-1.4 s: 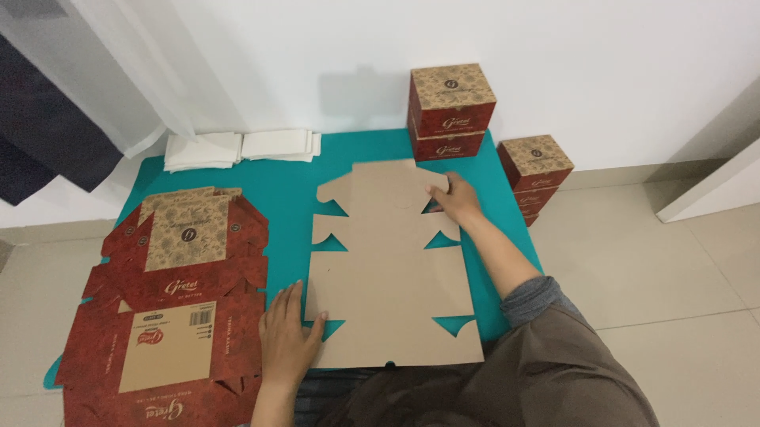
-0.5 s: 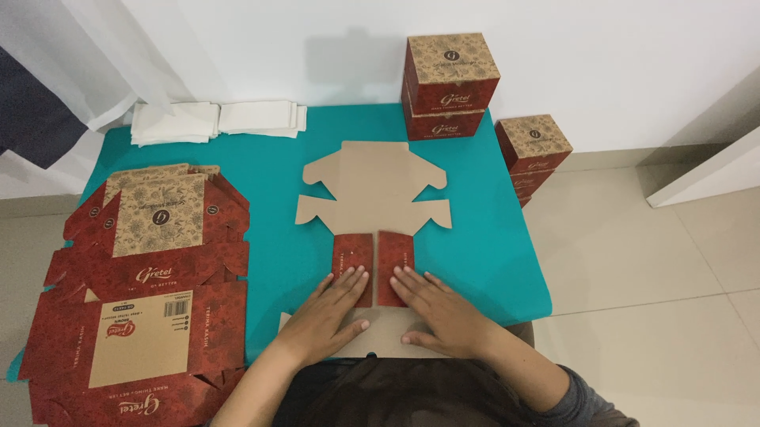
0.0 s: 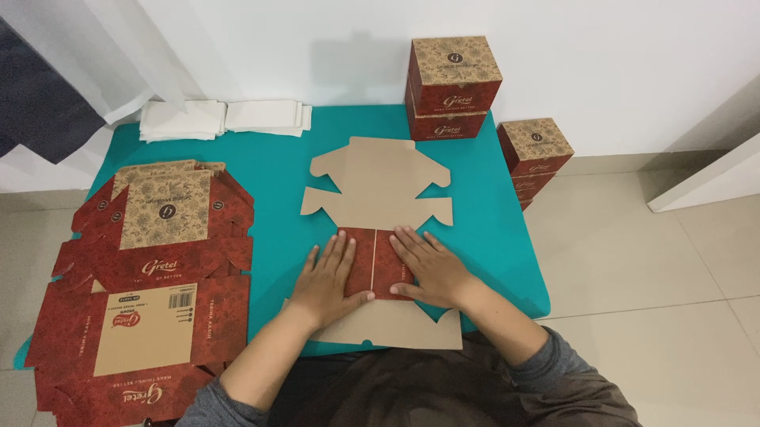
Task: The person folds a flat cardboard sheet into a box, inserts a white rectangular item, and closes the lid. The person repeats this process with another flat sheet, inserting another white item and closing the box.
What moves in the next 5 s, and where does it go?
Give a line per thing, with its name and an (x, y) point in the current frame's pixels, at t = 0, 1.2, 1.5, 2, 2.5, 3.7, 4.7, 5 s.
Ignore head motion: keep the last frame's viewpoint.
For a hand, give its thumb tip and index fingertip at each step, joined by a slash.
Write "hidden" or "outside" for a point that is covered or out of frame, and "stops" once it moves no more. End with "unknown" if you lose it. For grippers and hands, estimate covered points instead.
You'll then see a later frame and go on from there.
red and brown cardboard box: (376, 247) (375, 248) (376, 251) (373, 229) (371, 220) (374, 222) (375, 214) (394, 219)
left hand: (376, 292)/(353, 244) (346, 317)/(314, 269) (354, 380)/(326, 305) (337, 307)/(318, 264) (335, 262)/(319, 232) (408, 257)/(400, 214) (391, 257)/(388, 215) (305, 260)/(309, 225)
right hand: (387, 293)/(391, 241) (452, 296)/(459, 254) (462, 329)/(469, 290) (442, 274)/(447, 241) (424, 241)/(425, 228) (429, 260)/(428, 243) (416, 279)/(412, 256) (470, 261)/(465, 259)

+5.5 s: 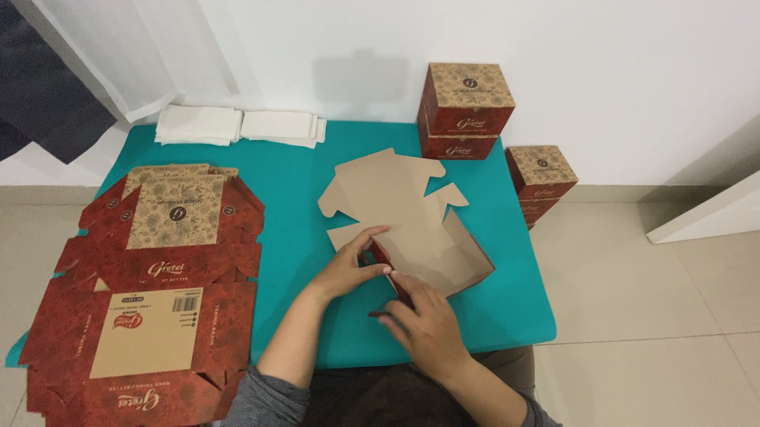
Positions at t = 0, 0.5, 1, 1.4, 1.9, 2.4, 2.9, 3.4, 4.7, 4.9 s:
red and brown cardboard box: (406, 232) (406, 232) (402, 229) (402, 231) (400, 229) (392, 235) (387, 220) (389, 236) (392, 236) (390, 246)
left hand: (391, 268)/(390, 229) (394, 268)/(393, 247) (392, 265)/(394, 241) (386, 258)/(396, 243) (387, 259)/(396, 239) (383, 315)/(374, 276) (394, 317)/(389, 291) (339, 292)/(350, 276) (302, 300)/(299, 275) (305, 285)/(322, 271)
right hand: (381, 317)/(391, 310) (424, 300)/(428, 300) (410, 291)/(403, 274) (414, 287)/(410, 276) (417, 295)/(410, 279) (474, 259)/(463, 238) (450, 240)/(448, 237) (408, 273)/(405, 260) (399, 293)/(409, 282) (431, 284)/(430, 260)

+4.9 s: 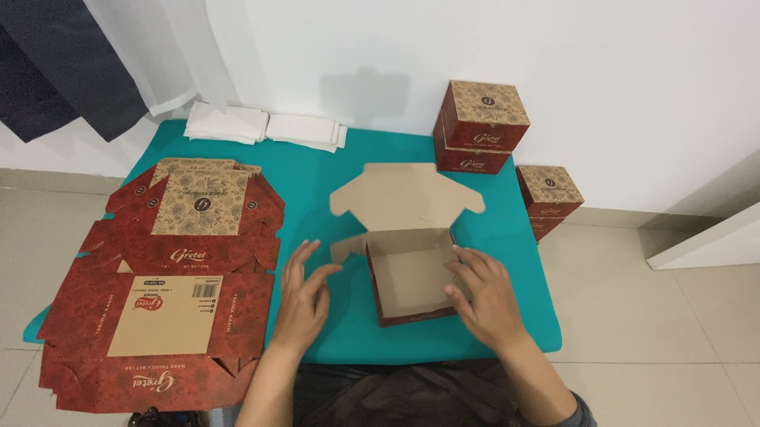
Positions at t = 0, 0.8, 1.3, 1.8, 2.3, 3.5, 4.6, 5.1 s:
red and brown cardboard box: (408, 249) (413, 247) (413, 248) (412, 247) (412, 244) (396, 233) (416, 245) (413, 243)
left hand: (323, 281)/(341, 269) (370, 269)/(375, 262) (378, 274)/(389, 258) (372, 283)/(396, 253) (406, 322)/(397, 301) (395, 310)/(389, 296) (271, 142)/(277, 136) (276, 127)/(272, 127)
right hand: (447, 288)/(445, 266) (412, 321)/(410, 318) (411, 320)/(409, 317) (411, 321)/(409, 316) (496, 243)/(491, 232) (461, 234)/(457, 221) (462, 308)/(460, 295) (440, 311)/(447, 308)

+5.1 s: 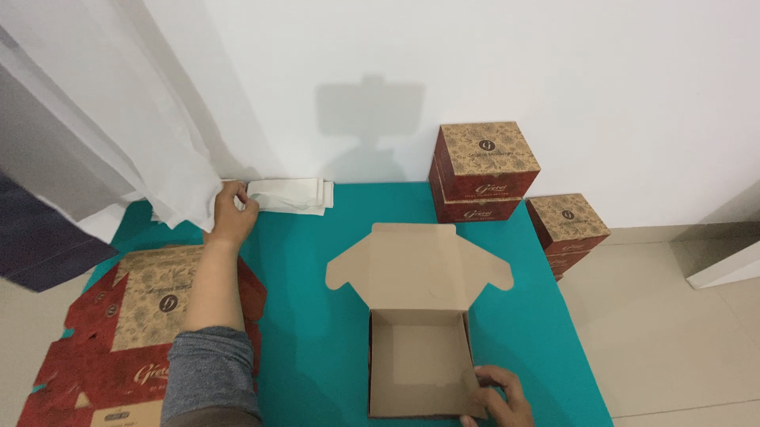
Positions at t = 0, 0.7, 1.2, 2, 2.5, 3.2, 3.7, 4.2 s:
red and brown cardboard box: (418, 323) (429, 425) (405, 407) (395, 369) (400, 381) (403, 376) (393, 362) (410, 348)
white folded napkin: (216, 199) outside outside outside outside outside stops
left hand: (250, 204)/(245, 204) (345, 385)/(347, 357) outside (398, 424)/(382, 408) outside (342, 366)/(323, 338) (368, 334)/(345, 308) outside/(434, 389)
right hand: (459, 407)/(467, 399) outside/(502, 418) (472, 417)/(461, 395) (432, 423)/(449, 407) outside (475, 326)/(461, 302) (444, 349)/(446, 345) (433, 376)/(432, 390)

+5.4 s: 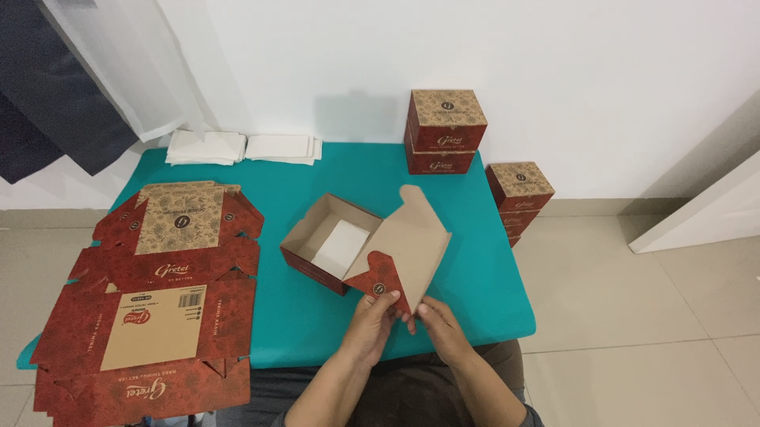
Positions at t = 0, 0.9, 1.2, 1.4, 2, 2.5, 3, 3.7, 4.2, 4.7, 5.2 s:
red and brown cardboard box: (366, 254) (372, 249) (369, 259) (372, 255) (381, 254) (388, 258) (387, 264) (377, 261) (357, 261) (367, 273) (368, 280)
left hand: (400, 292)/(400, 302) (402, 312)/(400, 326) (391, 325)/(380, 349) (362, 310)/(349, 333) (375, 303)/(374, 326) (391, 321)/(387, 348) (373, 333)/(368, 345) (319, 224)/(310, 213) (332, 187)/(346, 180) (312, 251)/(316, 218) (324, 282)/(329, 257)
right hand: (420, 305)/(404, 320) (408, 301)/(410, 327) (429, 284)/(434, 308) (431, 283)/(434, 308) (406, 317)/(397, 326) (391, 319)/(401, 338) (421, 286)/(405, 326) (396, 345)/(401, 334) (393, 212)/(402, 180) (413, 243)/(401, 216) (418, 268)/(403, 240)

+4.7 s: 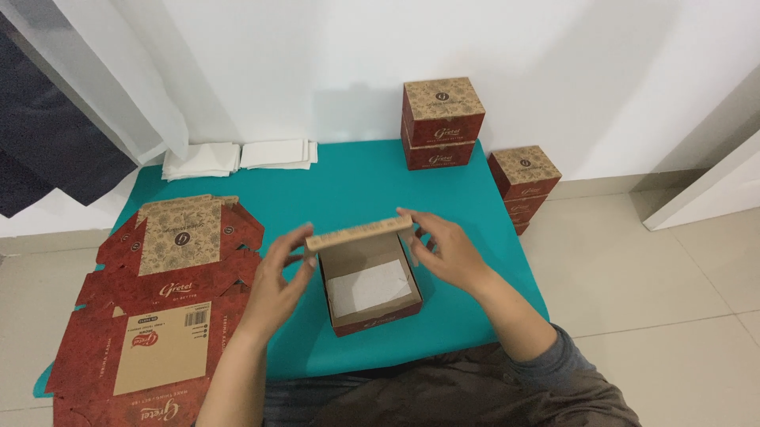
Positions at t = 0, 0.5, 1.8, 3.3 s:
left hand: (309, 259)/(311, 224) (325, 289)/(328, 262) (338, 319)/(350, 296) (345, 330)/(311, 297)
right hand: (413, 241)/(399, 214) (421, 266)/(403, 238) (412, 300)/(396, 282) (416, 309)/(425, 269)

